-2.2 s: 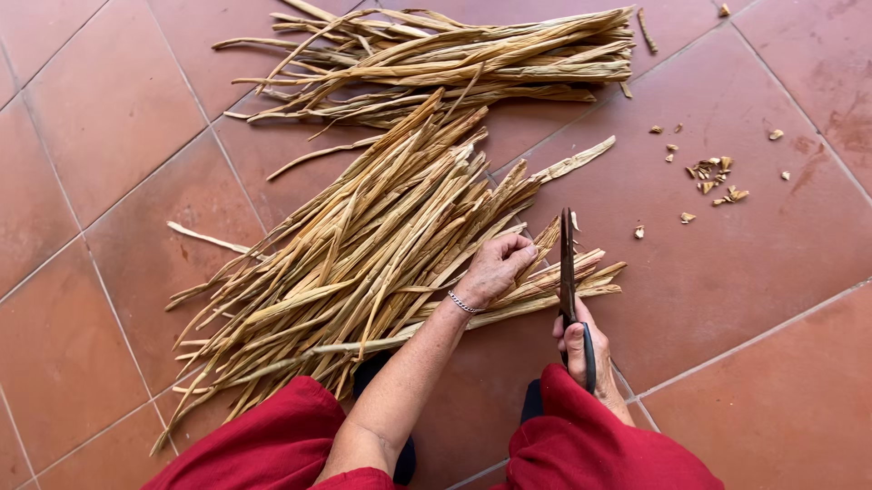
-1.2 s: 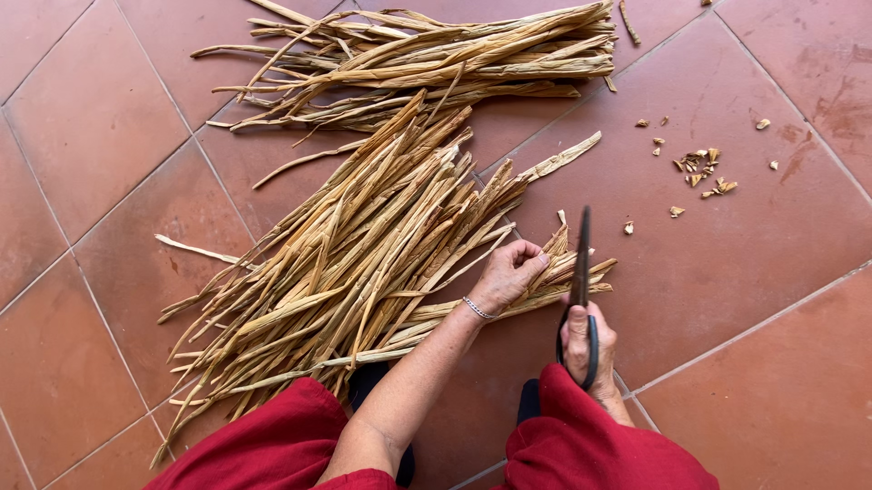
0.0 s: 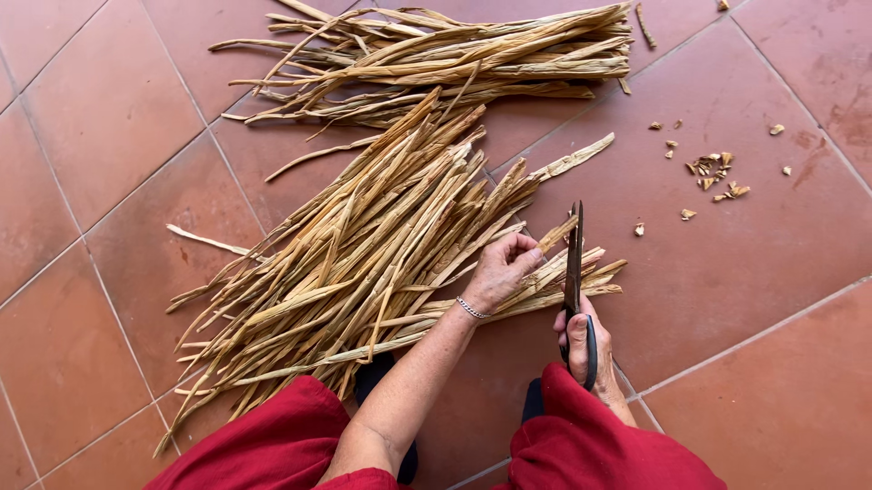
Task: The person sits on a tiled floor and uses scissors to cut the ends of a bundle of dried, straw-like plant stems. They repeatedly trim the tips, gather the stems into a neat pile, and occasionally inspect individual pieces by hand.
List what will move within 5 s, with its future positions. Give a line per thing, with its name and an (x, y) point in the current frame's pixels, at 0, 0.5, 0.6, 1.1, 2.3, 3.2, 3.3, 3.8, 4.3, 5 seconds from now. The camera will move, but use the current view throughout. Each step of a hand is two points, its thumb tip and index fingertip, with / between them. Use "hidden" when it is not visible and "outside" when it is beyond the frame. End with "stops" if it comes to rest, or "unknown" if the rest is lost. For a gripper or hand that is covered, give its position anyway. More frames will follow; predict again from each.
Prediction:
black-handled scissors: (575, 299) (579, 299) (579, 297) (582, 299) (572, 304) (574, 303) (573, 304) (583, 298) (591, 297) (574, 318)
left hand: (539, 252)/(539, 251) (548, 267)/(537, 261) (551, 267)/(539, 262) (556, 275)/(543, 268) (515, 247)/(510, 236) (509, 228)/(500, 213) (507, 223)/(502, 215) (540, 270)/(533, 264) (542, 282)/(535, 277) (520, 244)/(514, 244)
right hand: (579, 318)/(569, 286) (584, 316)/(574, 284) (580, 315)/(575, 283) (582, 305)/(568, 296) (575, 318)/(563, 292) (581, 320)/(564, 297) (579, 320)/(564, 294) (589, 312)/(578, 284) (591, 302)/(573, 298) (588, 320)/(556, 317)

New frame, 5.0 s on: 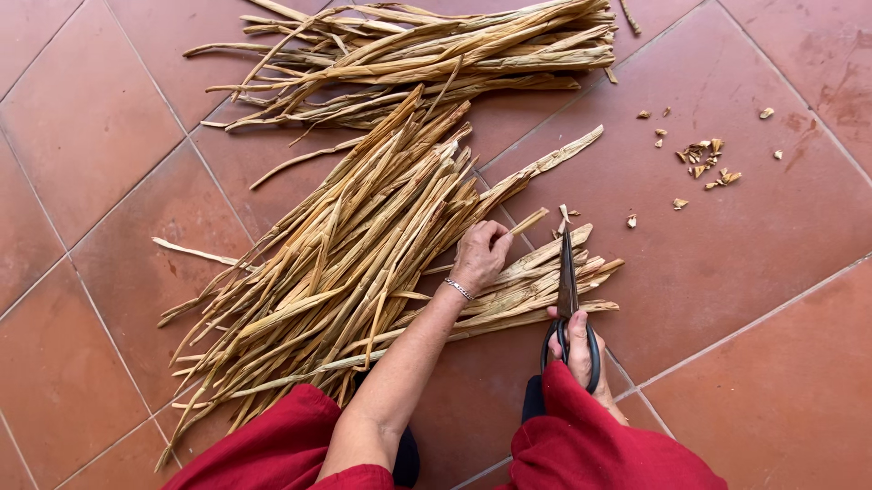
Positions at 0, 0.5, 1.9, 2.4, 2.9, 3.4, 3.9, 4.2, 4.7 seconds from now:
black-handled scissors: (568, 310) (566, 300) (566, 297) (561, 290) (560, 290) (565, 297) (556, 302) stops
left hand: (511, 238)/(504, 239) (540, 257)/(528, 253) (496, 211)/(490, 208) (539, 248)/(531, 237) (544, 251)/(542, 256) (534, 252)/(532, 250) (487, 235)/(484, 237) (526, 246)/(525, 241) (536, 249)/(535, 245)
right hand: (582, 312)/(550, 310) (567, 312)/(559, 287) (569, 303)/(549, 296) (557, 301)/(556, 280) (555, 301)/(560, 281) (563, 305)/(548, 295) (558, 307)/(542, 303) (553, 314)/(545, 289) (553, 306)/(545, 295)

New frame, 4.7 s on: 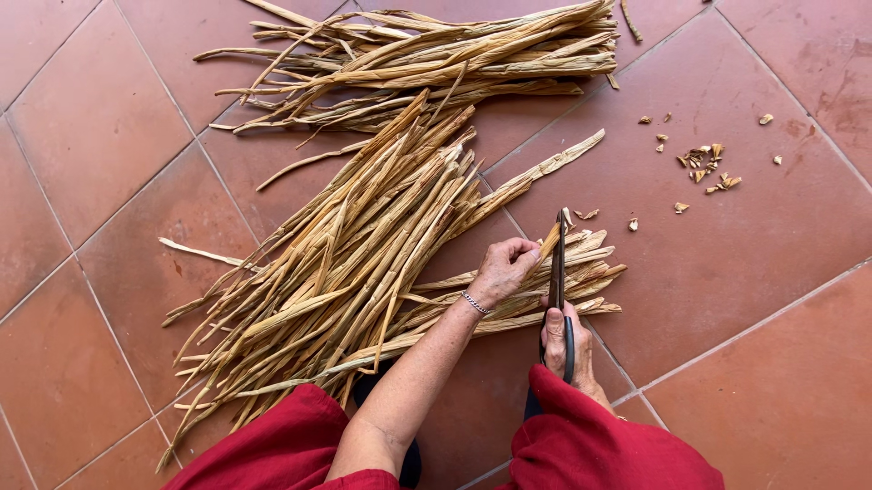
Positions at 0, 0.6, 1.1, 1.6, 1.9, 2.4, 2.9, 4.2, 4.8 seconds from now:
black-handled scissors: (557, 302) (558, 306) (568, 299) (569, 300) (571, 302) (556, 307) (560, 303) (683, 303) (670, 304)
small bundle of dried stems: (504, 305) (504, 305) (504, 305) (504, 305) (504, 305) (504, 305) (504, 305) (459, 283) (412, 319)
left hand: (538, 253)/(538, 250) (503, 220)/(498, 211) (526, 245)/(521, 244) (541, 260)/(533, 253) (541, 265)/(537, 258) (480, 258)/(468, 246) (523, 256)/(514, 254) (508, 343)/(482, 244) (473, 301)/(481, 267)
right hand: (554, 308)/(547, 299) (571, 305)/(543, 309) (565, 313)/(558, 293) (565, 308)/(556, 294) (577, 307)/(552, 301) (565, 308)/(544, 312) (564, 321)/(553, 295) (669, 325)/(702, 311) (653, 319)/(677, 308)

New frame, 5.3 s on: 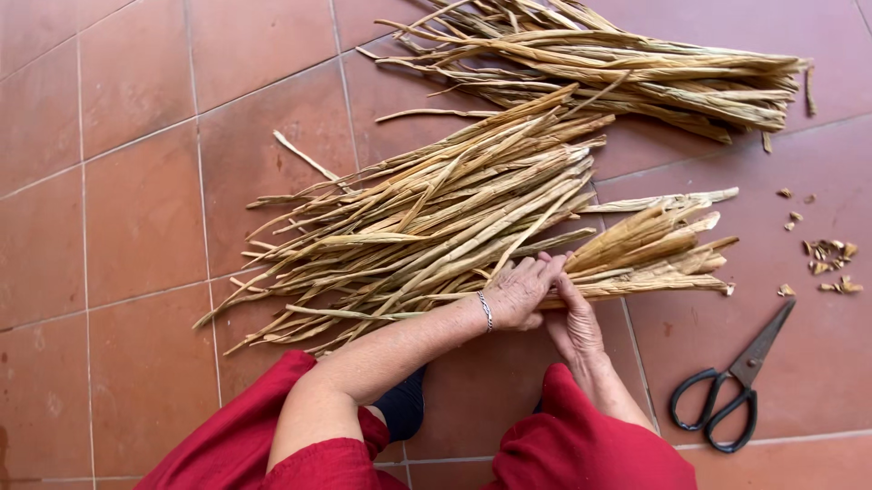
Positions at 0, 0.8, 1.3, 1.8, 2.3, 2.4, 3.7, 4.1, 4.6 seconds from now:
small bundle of dried stems: (545, 283) (525, 298) (502, 305) (660, 302) (811, 298) (792, 243) (263, 118) (331, 115) (335, 134)
left hand: (536, 321)/(565, 254) (462, 267)/(483, 253) (528, 300)/(527, 290) (462, 268)/(465, 260) (614, 252)/(646, 164) (677, 274)/(726, 90) (355, 22)/(355, 23) (346, 75)/(348, 78) (329, 97)/(335, 101)
right hand: (563, 279)/(556, 256) (604, 280)/(608, 267) (612, 298)/(615, 282) unknown

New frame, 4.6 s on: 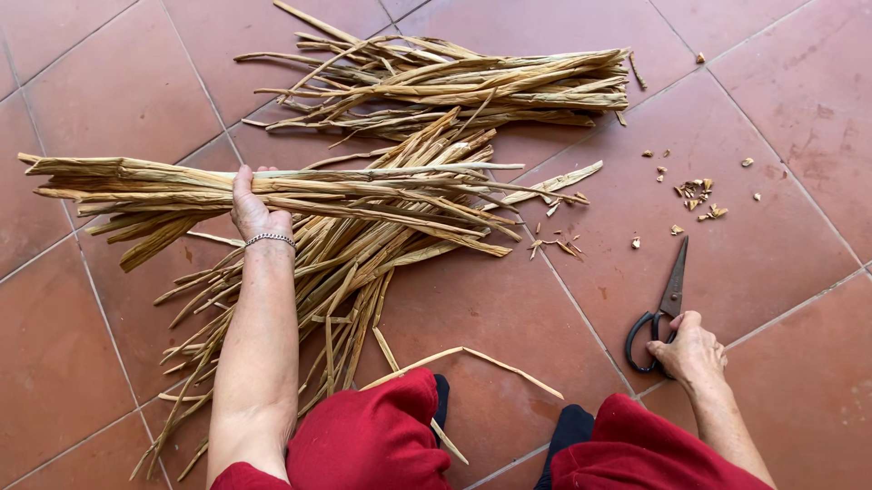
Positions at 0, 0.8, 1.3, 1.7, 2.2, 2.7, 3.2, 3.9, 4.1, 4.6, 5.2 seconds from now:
black-handled scissors: (666, 310) (614, 277) (628, 281) (636, 287) (639, 304) stops
small bundle of dried stems: (266, 193) (272, 195) (282, 198) (276, 144) (356, 127) (485, 137) (663, 73) (571, 187) (567, 178) (426, 149) (378, 153)
left hand: (242, 168)/(247, 172) (239, 169)/(245, 173) (243, 166)/(249, 170) (262, 114)/(267, 116) (318, 91)/(373, 86) (421, 140)/(450, 131) (544, 212)/(520, 118) (573, 260)/(558, 175) (576, 238)/(559, 170) (464, 148)/(462, 148) (421, 153)/(419, 151)
right hand: (650, 345)/(680, 327) (642, 273)/(588, 274) (617, 289)/(624, 281) (639, 299)/(659, 278) (409, 276)/(402, 223) (483, 110)/(495, 84) (605, 63)/(636, 14) (516, 233)/(536, 145) (516, 221)/(532, 152) (515, 205)/(522, 174) (521, 226)/(527, 217)

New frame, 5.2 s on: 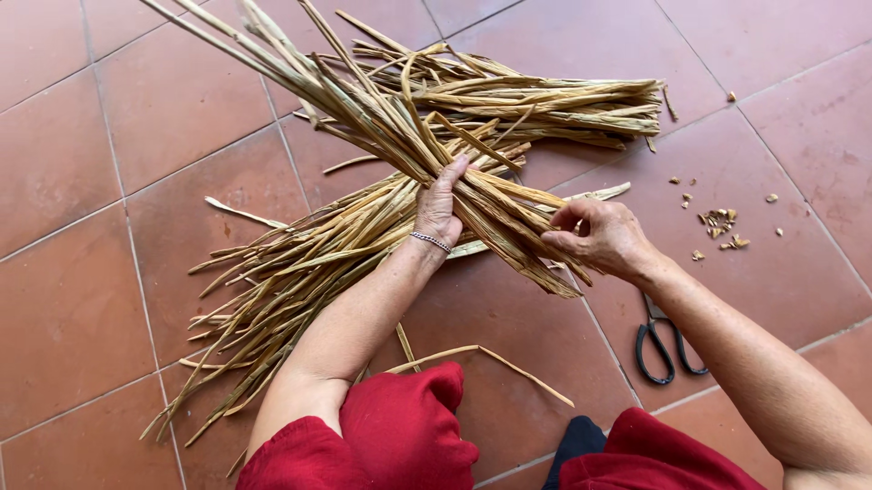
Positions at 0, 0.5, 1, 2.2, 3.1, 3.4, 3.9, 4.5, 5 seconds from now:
small bundle of dried stems: (422, 157) (423, 156) (406, 159) (464, 181) (589, 145) (740, 183) (620, 107) (509, 36) (481, 138)
large loose pile of dried stems: (347, 249) (347, 249) (347, 249) (347, 249) (347, 249) (365, 233) (364, 225) (404, 291) (406, 290)
left hand: (463, 160)/(460, 159) (467, 167)/(478, 177) (453, 177)/(453, 174) (497, 198)/(507, 194) (456, 193)/(444, 177) (429, 190)/(402, 160) (453, 224)/(428, 184) (491, 335)/(489, 278) (485, 335)/(486, 281)
right hand: (551, 238)/(557, 230) (548, 251)/(555, 244) (568, 293)/(571, 294) (513, 149)/(501, 166) (587, 211)/(585, 189) (734, 131)/(738, 109) unknown

